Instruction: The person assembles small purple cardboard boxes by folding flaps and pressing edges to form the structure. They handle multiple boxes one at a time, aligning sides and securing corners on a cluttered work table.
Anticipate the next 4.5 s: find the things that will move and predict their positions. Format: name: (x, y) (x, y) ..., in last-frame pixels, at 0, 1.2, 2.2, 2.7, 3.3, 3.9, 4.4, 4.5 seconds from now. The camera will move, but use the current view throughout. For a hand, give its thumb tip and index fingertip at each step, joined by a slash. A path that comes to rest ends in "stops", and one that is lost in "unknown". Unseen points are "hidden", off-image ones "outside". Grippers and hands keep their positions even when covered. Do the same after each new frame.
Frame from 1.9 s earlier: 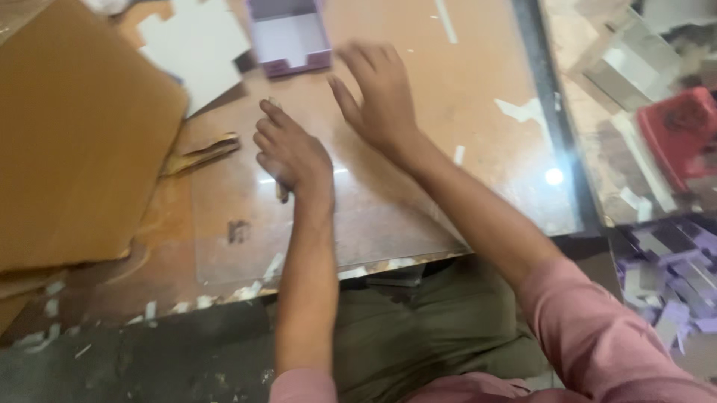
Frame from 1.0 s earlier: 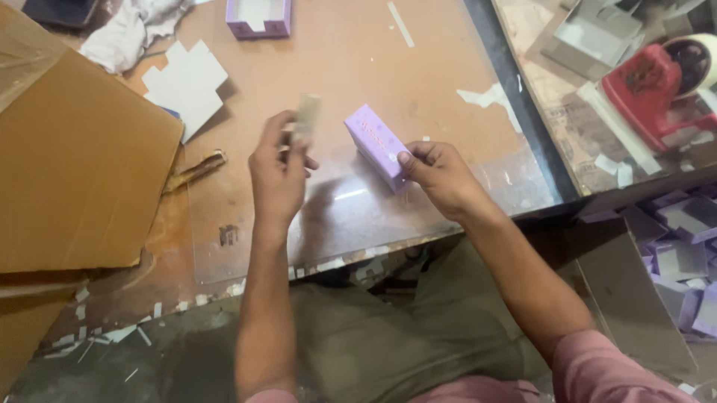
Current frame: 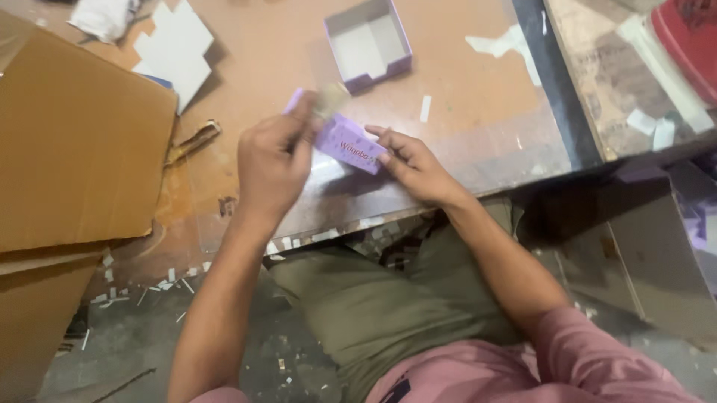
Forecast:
flat wooden smoothing stick: (305, 129) (311, 172) (295, 150) (249, 140) (323, 193) (287, 124) (310, 171) (338, 198)
small purple cardboard box: (336, 137) (339, 114) (337, 145) (319, 149) (334, 149) (338, 156) (332, 160) (332, 152)
left hand: (311, 134)/(313, 112) (309, 162)/(310, 130) (302, 151)/(311, 124) (267, 125)/(265, 103) (335, 190)/(339, 171) (296, 122)/(298, 98) (319, 168)/(329, 141) (336, 192)/(345, 164)
right hand: (379, 161)/(374, 161) (369, 170)/(359, 161) (357, 173)/(343, 162) (357, 185)/(341, 179) (353, 190)/(341, 182) (355, 194)/(349, 189) stops

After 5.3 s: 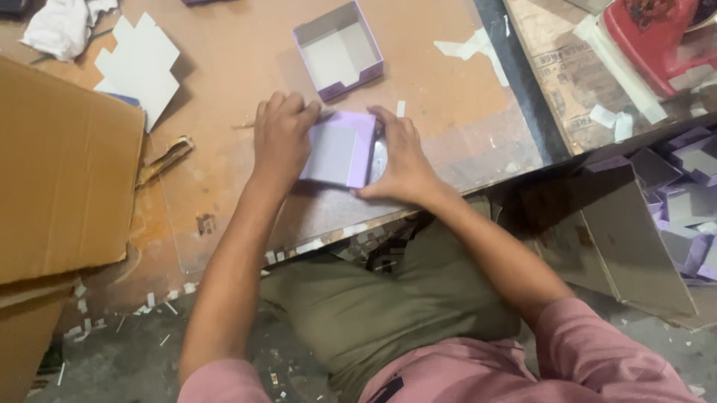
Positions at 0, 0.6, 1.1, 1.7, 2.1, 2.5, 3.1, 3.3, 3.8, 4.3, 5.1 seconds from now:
flat wooden smoothing stick: (280, 121) (284, 181) (320, 163) (310, 235) (264, 207) (265, 204) (255, 178) (285, 174) (295, 184) (251, 171) (245, 149)
small purple cardboard box: (335, 150) (332, 154) (321, 161) (339, 151) (714, 220) hidden hidden hidden hidden hidden hidden
small purple cardboard box: (338, 52) (338, 52) (338, 52) (338, 52) (338, 52) (338, 52) (314, 152) (328, 174) (324, 166) (312, 170) (315, 150)
left hand: (306, 117)/(319, 106) (294, 191)/(302, 168) (339, 157)/(353, 144) (320, 250)/(343, 231) (275, 195)/(277, 174) (280, 186)/(275, 172) (267, 177)/(258, 150) (294, 176)/(295, 148) (316, 186)/(321, 149) (260, 169)/(253, 147) (259, 130)/(252, 107)
right hand: (356, 189)/(373, 107) (355, 193)/(369, 123) (348, 200)/(368, 130) (363, 200)/(380, 133) (649, 242)/(706, 253) (481, 156)/(496, 141) (341, 178)/(333, 172) (351, 192)/(340, 194) (357, 191)/(344, 187) (346, 198)/(335, 190) (331, 174)/(326, 164)

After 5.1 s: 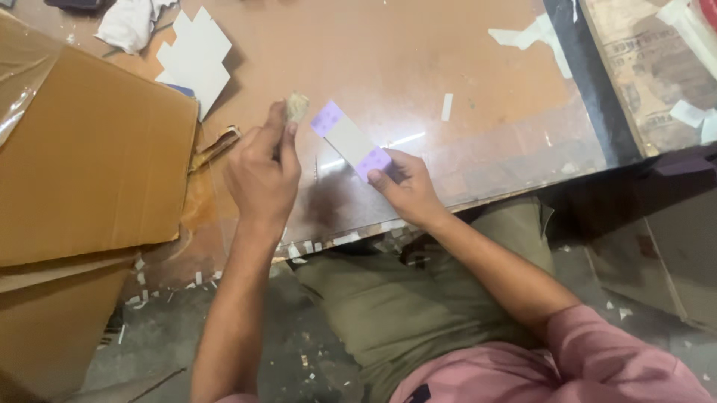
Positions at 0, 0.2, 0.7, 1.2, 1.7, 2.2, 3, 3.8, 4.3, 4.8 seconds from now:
flat wooden smoothing stick: (278, 140) (292, 136) (302, 146) (316, 171) (324, 163) (334, 169) (287, 146) (268, 144) (329, 190) (334, 165)
small purple cardboard box: (350, 142) (345, 142) (347, 140) (342, 143) (331, 146) (347, 140) (345, 148) (330, 148) (345, 129) (356, 135)
left hand: (293, 120)/(286, 96) (299, 119)/(297, 95) (315, 131)/(313, 107) (325, 155)/(327, 132) (336, 159)/(341, 133) (339, 160)/(343, 130) (317, 147)/(322, 115) (277, 138)/(268, 114) (337, 178)/(339, 152) (333, 148)/(338, 121)
right hand: (365, 168)/(360, 156) (361, 168)/(356, 157) (359, 168)/(352, 158) (365, 172)/(354, 162) (369, 187)/(357, 161) (376, 173)/(362, 170) (368, 167)/(352, 164) (369, 180)/(353, 175) (365, 171)/(358, 169) (376, 169)/(364, 165)

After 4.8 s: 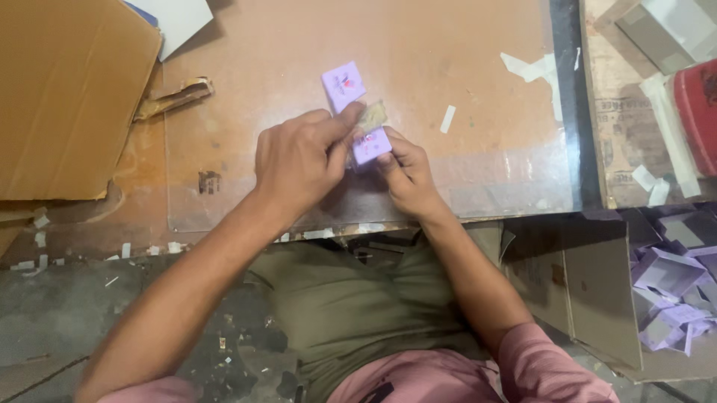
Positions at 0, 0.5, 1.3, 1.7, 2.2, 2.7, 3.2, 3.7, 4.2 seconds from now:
flat wooden smoothing stick: (339, 140) (264, 96) (317, 104) (311, 95) (330, 104) (333, 167) (270, 77) (275, 133) (236, 173)
small purple cardboard box: (356, 114) (352, 136) (344, 127) (341, 123) (342, 125) (343, 120) stops
left hand: (342, 121)/(354, 93) (294, 90)/(298, 73) (334, 106)/(332, 101) (334, 102)/(337, 93) (353, 106)/(365, 94) (343, 172)/(362, 159) (294, 92)/(310, 81) (288, 129)/(304, 127) (248, 168)/(258, 147)
right hand: (378, 154)/(361, 147) (390, 160)/(369, 150) (357, 177)/(405, 68) (357, 171)/(397, 71) (355, 172)/(394, 71) (355, 167)/(386, 89) (361, 167)/(378, 95) (361, 161)/(381, 93) (359, 161)/(379, 103)

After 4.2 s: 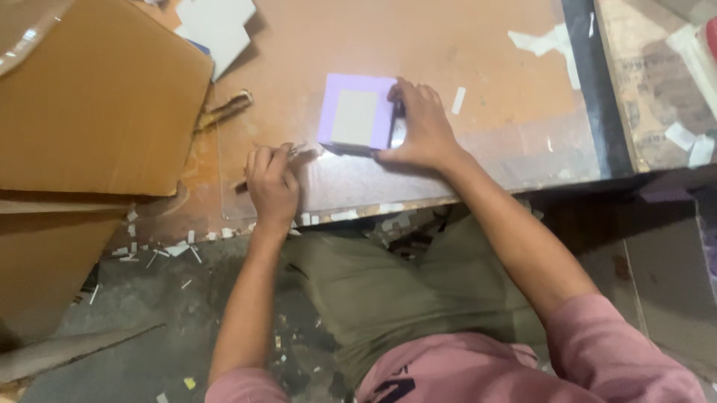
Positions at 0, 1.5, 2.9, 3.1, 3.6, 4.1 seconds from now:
flat wooden smoothing stick: (272, 168) (258, 150) stops
small purple cardboard box: (357, 113) (363, 109) (364, 104) (366, 104) (365, 100) (375, 97)
left hand: (284, 165)/(290, 146) (318, 124)/(329, 113) (341, 127)/(336, 112) (342, 129)/(337, 114) (340, 129)/(337, 114) (348, 136)/(344, 121)
right hand: (379, 150)/(394, 95) (383, 132)/(397, 92) (388, 130)/(392, 99) (390, 122)/(394, 100) (386, 143)/(387, 94) (392, 139)/(403, 108)

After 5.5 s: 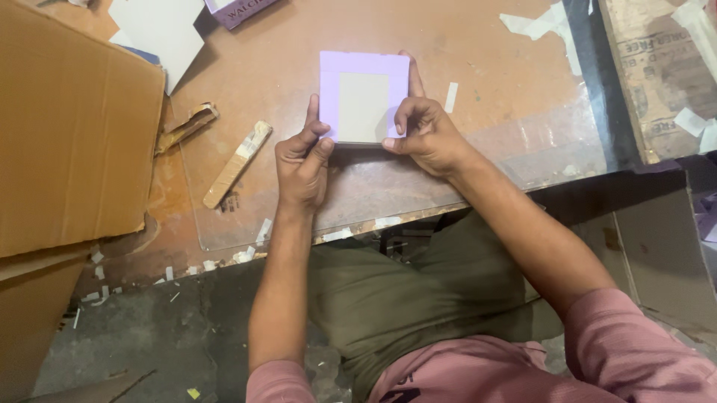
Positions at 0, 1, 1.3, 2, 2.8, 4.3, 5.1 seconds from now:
flat wooden smoothing stick: (237, 165) (237, 165) (237, 165) (225, 179) (314, 164) (321, 148) (270, 130)
small purple cardboard box: (241, 9) (241, 9) (241, 9) (190, 30) (342, 161) (358, 144) (330, 149)
left hand: (330, 142)/(326, 131) (356, 150)/(364, 126) (340, 146)/(340, 131) (236, 172)/(220, 156) (324, 176)/(329, 135) (334, 149)/(346, 113) (284, 128)/(292, 130)

